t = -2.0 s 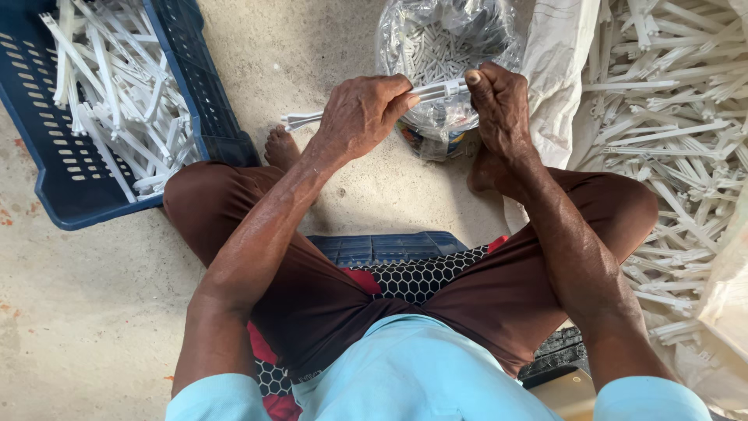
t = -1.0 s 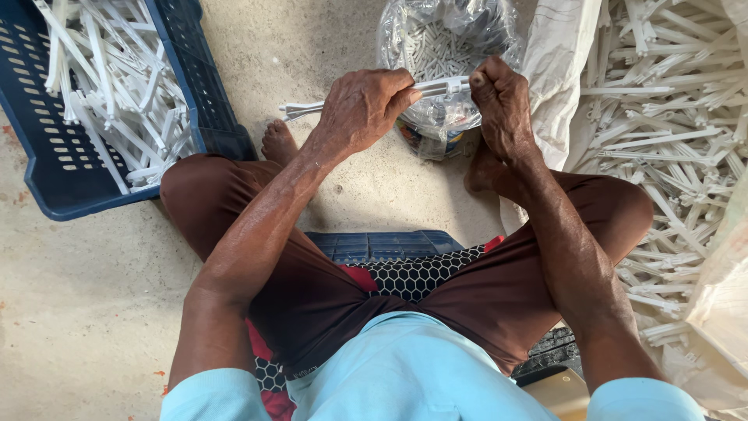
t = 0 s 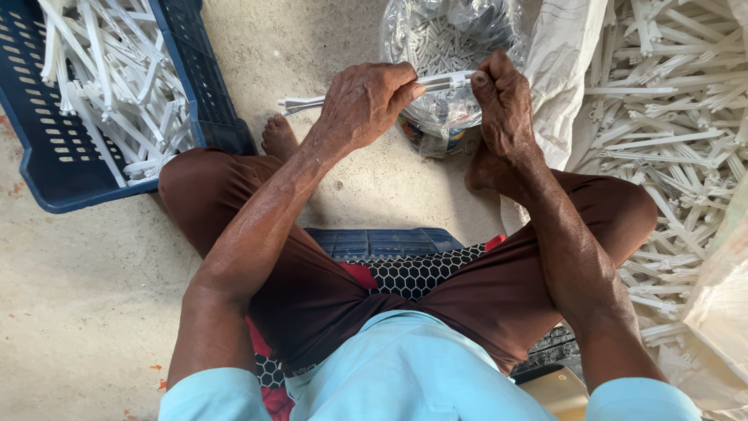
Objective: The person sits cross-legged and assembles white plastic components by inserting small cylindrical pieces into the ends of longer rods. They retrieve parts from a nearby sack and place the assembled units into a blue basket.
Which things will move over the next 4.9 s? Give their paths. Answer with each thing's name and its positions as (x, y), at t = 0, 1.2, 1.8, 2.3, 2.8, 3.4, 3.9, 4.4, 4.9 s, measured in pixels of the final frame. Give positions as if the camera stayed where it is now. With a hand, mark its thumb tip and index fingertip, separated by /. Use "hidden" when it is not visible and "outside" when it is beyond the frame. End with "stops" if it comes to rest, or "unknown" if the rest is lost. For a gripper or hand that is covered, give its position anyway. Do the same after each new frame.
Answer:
white plastic rod: (376, 92) (374, 91) (376, 88) (376, 91) outside hidden hidden hidden hidden
white plastic rod: hidden hidden hidden hidden hidden hidden hidden (659, 183) (689, 84)
white plastic rod: hidden hidden hidden hidden hidden hidden hidden (651, 176) (650, 63)
left hand: (423, 91)/(403, 97) (422, 89)/(403, 93) (422, 90)/(405, 89) (425, 90)/(407, 89) (109, 3)/outside outside unknown
right hand: (482, 74)/(485, 93) (476, 66)/(482, 93) (484, 63)/(477, 93) (491, 56)/(483, 94) (483, 116)/(485, 131) (685, 176)/(684, 179) (611, 160)/(630, 160) (620, 181)/(622, 185) (585, 170)/(578, 171)

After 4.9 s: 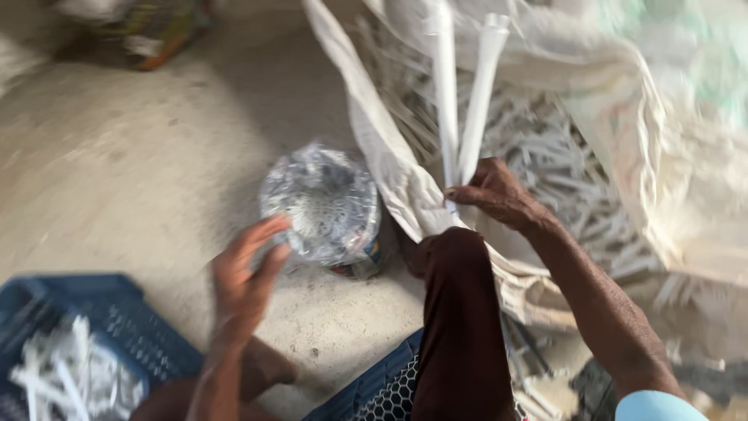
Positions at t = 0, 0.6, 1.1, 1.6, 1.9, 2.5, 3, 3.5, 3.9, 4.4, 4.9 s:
white plastic rod: (480, 103) (285, 194) (293, 207) (315, 203) (303, 244) (306, 230) (297, 235) (291, 243) (299, 243) stops
white plastic rod: (445, 103) (261, 196) (276, 206) (284, 201) (321, 233) (283, 215) (278, 217) (282, 225) (286, 231) stops
small white cylindrical pieces: hidden hidden hidden hidden hidden (379, 200) (365, 206) (365, 192) (359, 202) stops
left hand: (285, 244)/(278, 214) (268, 209)/(269, 190) (288, 208)/(292, 205) (292, 222)/(292, 220) (325, 244)/(307, 231) (308, 232)/(305, 228) (301, 232)/(299, 229) (297, 237)/(296, 232) (303, 240)/(299, 236) (306, 241)/(301, 239) (309, 242)/(303, 239)
right hand: (449, 197)/(453, 197) (296, 255)/(302, 252) (298, 256)/(300, 254) (326, 256)/(337, 252) (354, 262)/(358, 233) (381, 193)/(381, 185) (372, 193)/(370, 195) (374, 188)/(374, 183) (366, 196)/(363, 193) stops

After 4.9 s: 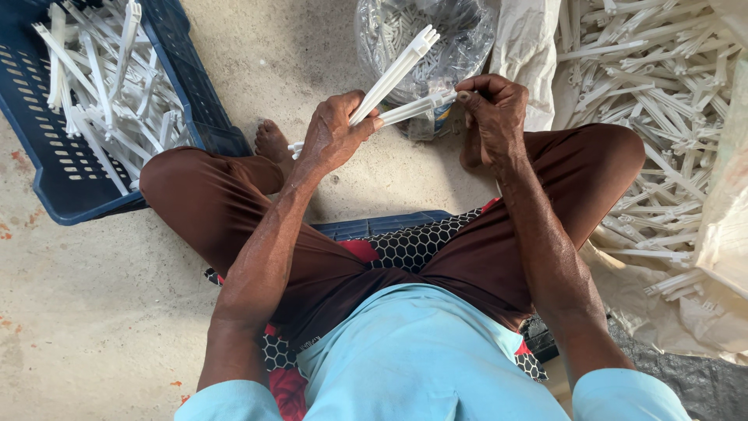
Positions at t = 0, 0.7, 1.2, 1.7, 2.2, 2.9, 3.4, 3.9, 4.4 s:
right hand: (459, 92)/(460, 86) (458, 87)/(460, 109) (466, 93)/(461, 111) (464, 88)/(464, 106) (463, 94)/(461, 119) stops

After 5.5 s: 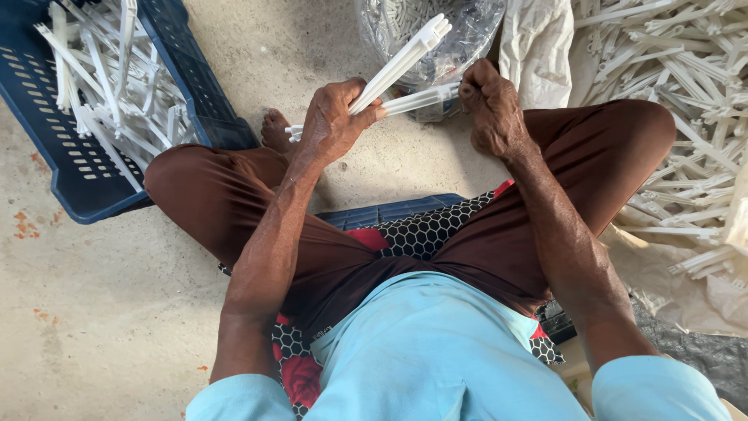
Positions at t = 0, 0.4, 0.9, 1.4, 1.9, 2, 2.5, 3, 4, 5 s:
white plastic rod: (369, 94) (371, 94) (372, 90) (373, 95) (372, 92) (373, 94) (375, 91) (378, 89) (42, 81) (357, 97)
small white cylindrical pieces: hidden hidden hidden hidden hidden hidden hidden hidden (475, 91) (454, 71)
left hand: (387, 112)/(377, 107) (387, 112)/(377, 107) (386, 111)/(375, 106) (388, 112)/(376, 107) (386, 110)/(375, 105) (386, 109)/(375, 105) (386, 108)/(371, 107) (389, 106)/(372, 106) (17, 49)/(5, 46) (364, 96)/(357, 102)
right hand: (466, 81)/(466, 96) (467, 78)/(467, 94) (469, 78)/(465, 99) (461, 79)/(455, 100) (461, 82)/(468, 102) (460, 81)/(464, 102) (468, 75)/(465, 105) (464, 70)/(464, 100) (468, 94)/(477, 83) (463, 71)/(471, 68)

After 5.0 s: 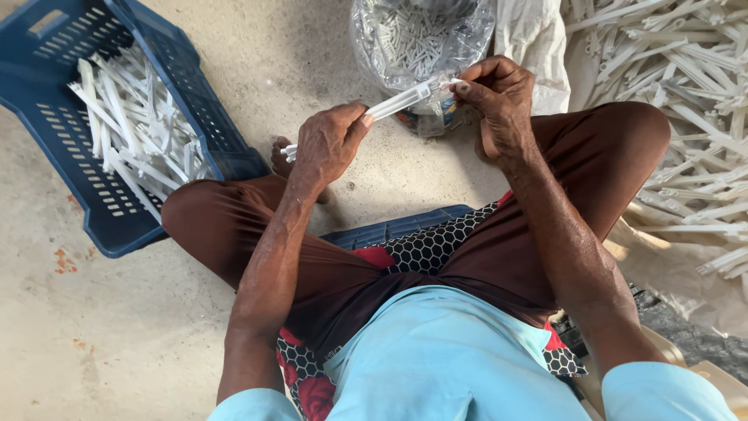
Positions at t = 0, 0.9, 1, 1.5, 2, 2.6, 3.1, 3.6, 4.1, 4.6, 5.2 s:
right hand: (459, 82)/(467, 78) (466, 71)/(469, 66) (457, 77)/(460, 72) (449, 89)/(454, 81) (445, 85)/(450, 87) (447, 78)/(452, 103) (450, 81)/(457, 113) (454, 82)/(457, 96) (457, 81)/(455, 93) (450, 85)/(454, 103) (452, 95)/(454, 92)

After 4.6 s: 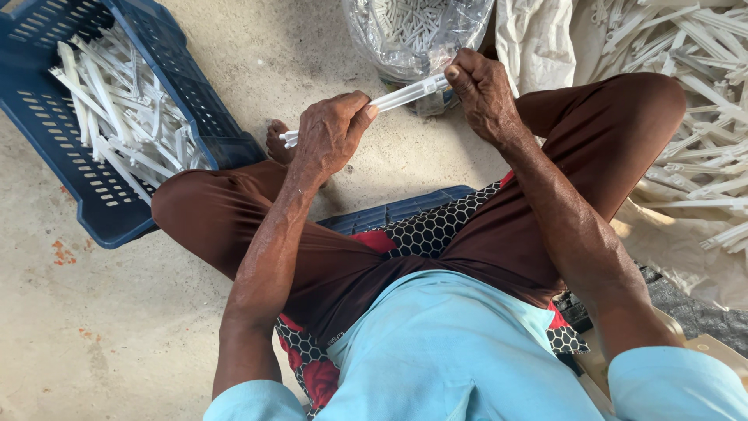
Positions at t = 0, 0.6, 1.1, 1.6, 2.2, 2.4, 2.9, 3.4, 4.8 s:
right hand: (451, 66)/(456, 85) (454, 76)/(456, 74) (457, 68)/(456, 90) (449, 67)/(454, 89) (449, 77)/(457, 89) (448, 78)/(456, 98) (446, 81)/(455, 90) (452, 75)/(455, 90) (452, 71)/(457, 90)

